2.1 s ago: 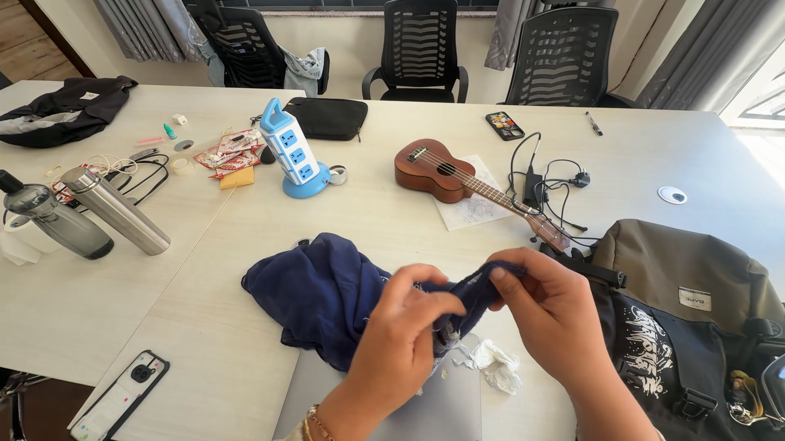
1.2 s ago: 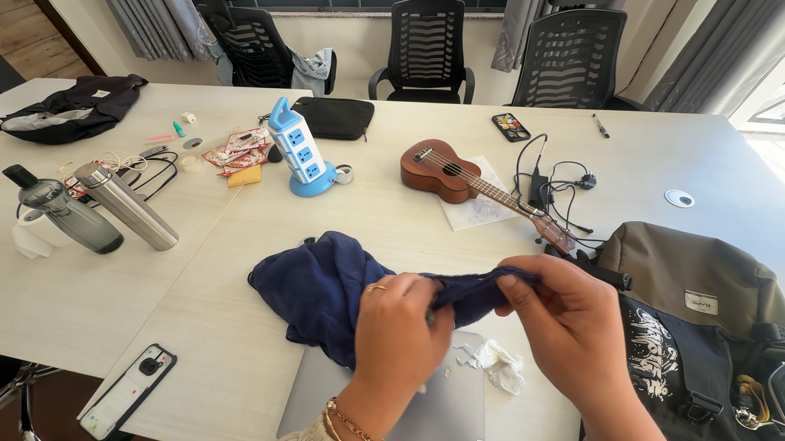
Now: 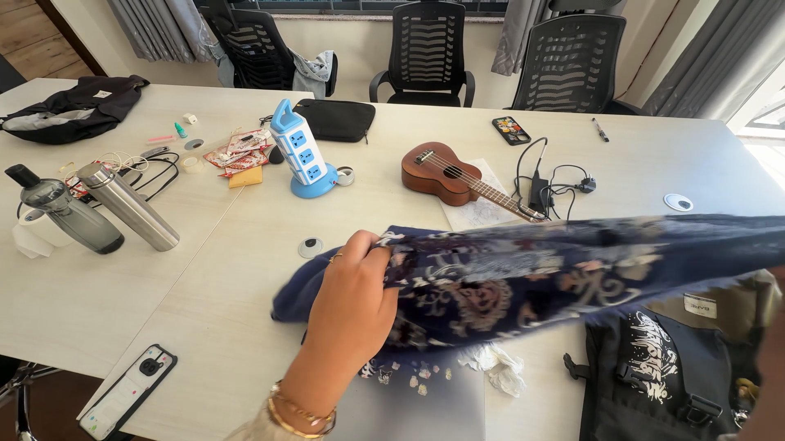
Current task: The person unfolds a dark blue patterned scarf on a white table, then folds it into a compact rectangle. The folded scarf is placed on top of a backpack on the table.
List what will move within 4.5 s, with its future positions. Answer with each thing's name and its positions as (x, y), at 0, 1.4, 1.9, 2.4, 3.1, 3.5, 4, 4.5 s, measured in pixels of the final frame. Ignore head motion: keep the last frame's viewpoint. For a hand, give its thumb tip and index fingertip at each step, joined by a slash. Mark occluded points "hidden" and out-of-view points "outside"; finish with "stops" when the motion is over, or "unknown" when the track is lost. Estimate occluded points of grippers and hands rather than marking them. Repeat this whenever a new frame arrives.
dark blue patterned scarf: (472, 288) (438, 350) (466, 324) (493, 301) (455, 384) (463, 340) stops
left hand: (388, 286)/(388, 261) (470, 319)/(463, 306) (391, 292)/(399, 272) (289, 261)/(276, 249) (465, 313)/(447, 305) (373, 283)/(370, 279) (373, 265)/(356, 258) (360, 268)/(374, 268)
right hand: (777, 234)/(756, 223) (467, 323)/(478, 304) (573, 254)/(552, 259) outside/(754, 189) (447, 342)/(451, 285) (513, 286)/(528, 289) (501, 283)/(509, 276) (514, 277)/(524, 278)

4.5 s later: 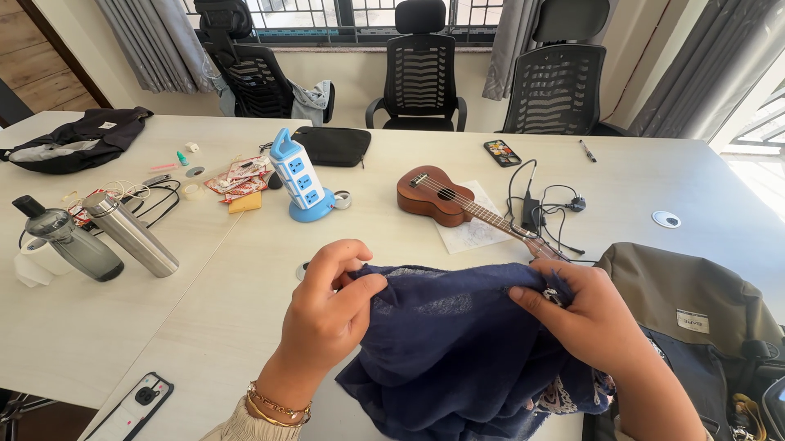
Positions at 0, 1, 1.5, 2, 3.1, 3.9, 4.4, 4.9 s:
dark blue patterned scarf: (456, 352) (468, 357) (468, 357) (467, 356) (436, 354) (457, 355) (445, 368) (446, 375)
left hand: (361, 283)/(374, 282) (403, 326)/(386, 308) (372, 295)/(380, 282) (390, 303)/(366, 314) (309, 241)/(314, 230) (439, 317)/(447, 311) (449, 326)/(443, 304) (452, 330)/(446, 304)
right hand: (510, 291)/(521, 291) (532, 287)/(530, 285) (527, 293)/(535, 296) (535, 293)/(539, 292) (567, 230)/(554, 223) (501, 282)/(497, 269) (461, 319)/(460, 305) (457, 316)/(461, 317)

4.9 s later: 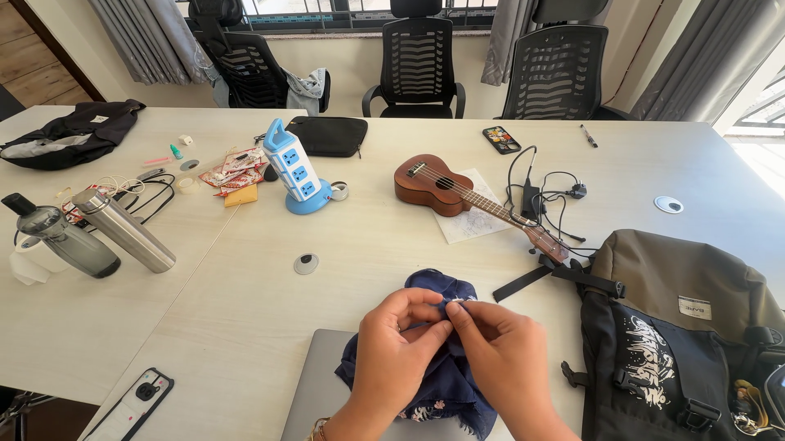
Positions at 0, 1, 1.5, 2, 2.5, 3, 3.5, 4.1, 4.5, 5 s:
dark blue patterned scarf: (442, 370) (404, 337) (359, 322) (443, 229) (405, 234) (454, 219) (434, 199) (413, 267) (434, 290) (443, 295)
left hand: (447, 325)/(440, 299) (317, 220)/(308, 200) (212, 185)/(193, 172) (328, 226)/(301, 180) (277, 84)/(294, 77) (332, 115)/(332, 133) (316, 86)/(314, 75) (300, 312)/(315, 296) (348, 336)/(350, 321) (377, 333)/(364, 330)
right hand: (453, 310)/(457, 310) (429, 305)/(429, 296) (485, 290)/(488, 281) (628, 88)/(637, 65) (617, 94)/(615, 91) (680, 38)/(668, 51) (594, 48)/(588, 55) (608, 269)/(604, 271) (544, 329)/(544, 333) (548, 341)/(549, 348)

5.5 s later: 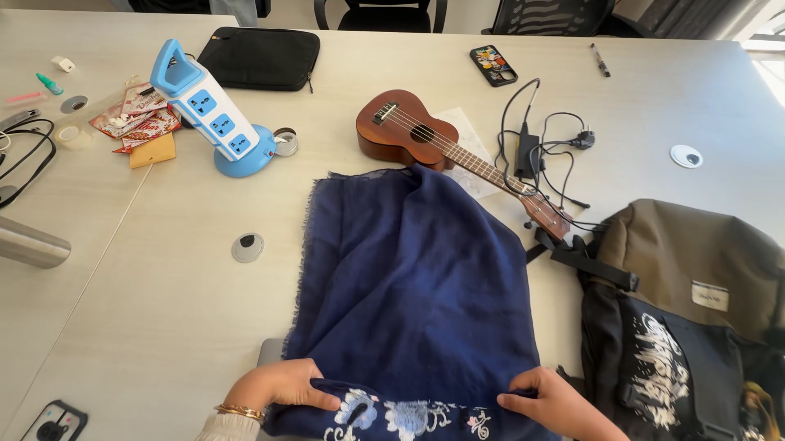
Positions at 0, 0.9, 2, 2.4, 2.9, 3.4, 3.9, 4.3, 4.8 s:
dark blue patterned scarf: (415, 306) (415, 282) (422, 317) (424, 311) (424, 314) (424, 313) (426, 321) (427, 325) (428, 330)
left hand: (336, 407)/(318, 389) (338, 366)/(331, 347) (419, 419)/(424, 401) (450, 426)/(457, 402) (455, 428)/(460, 411) (446, 435)/(452, 433) outside outside outside
right hand: (497, 400)/(520, 409) (498, 363)/(497, 339) (472, 418)/(461, 381) (470, 410)/(462, 381) (481, 401)/(458, 383) (491, 386)/(474, 372) (498, 405)/(491, 395) (488, 437)/(475, 399) (484, 430)/(473, 415)

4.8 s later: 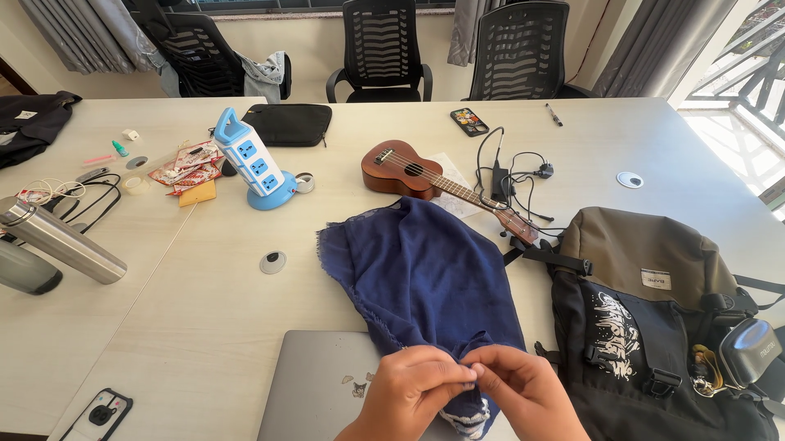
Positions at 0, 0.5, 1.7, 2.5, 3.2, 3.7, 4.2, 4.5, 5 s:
dark blue patterned scarf: (426, 288) (422, 276) (485, 320) (494, 330) (503, 349) (545, 334) (561, 330) (543, 328) (551, 336)
left hand: (467, 384)/(467, 372) (479, 368)/(466, 327) (424, 316)/(436, 298) (405, 281)/(407, 274) (521, 290)/(504, 283) (495, 273)/(507, 252) (483, 286)/(496, 255) (490, 307)/(500, 276) (462, 306)/(480, 270)
right hand: (476, 372)/(467, 366) (488, 360)/(480, 348) (709, 310)/(709, 303) (641, 281)/(646, 291) (533, 291)/(541, 279) (589, 267)/(585, 268) (593, 279)/(596, 253) (592, 283)/(589, 251) (604, 290)/(590, 256)

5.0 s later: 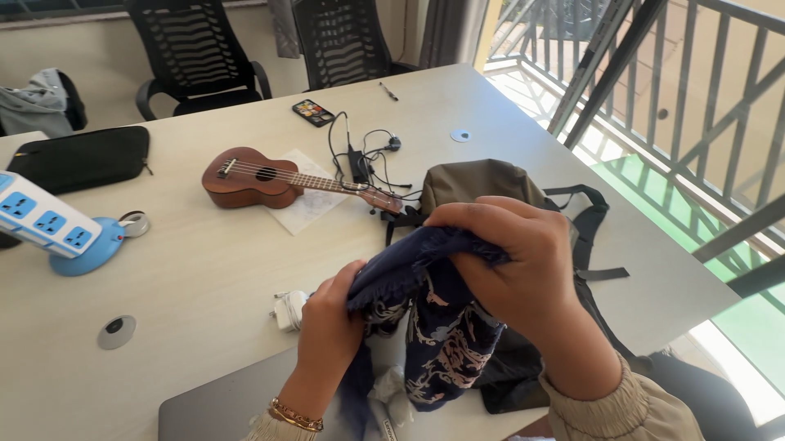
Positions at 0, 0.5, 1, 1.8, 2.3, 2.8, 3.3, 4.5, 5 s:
dark blue patterned scarf: (435, 300) (432, 268) (455, 281) (452, 273) (435, 272) (425, 265) (394, 279) (359, 271) (361, 330)
left hand: (354, 301)/(361, 259) (283, 287)/(289, 264) (365, 336)/(366, 306) (291, 318)/(313, 287) (256, 305)/(263, 275) (197, 300)/(193, 284) (136, 281)/(138, 274) (211, 219)/(209, 263) (259, 317)/(246, 343)
right hand: (461, 244)/(441, 216) (502, 189)/(497, 172) (493, 187)/(488, 168) (549, 173)/(548, 165) (563, 177)/(563, 168) (558, 169)/(557, 168) (533, 181)/(533, 172) (460, 170)/(453, 175) (416, 234)/(426, 233)

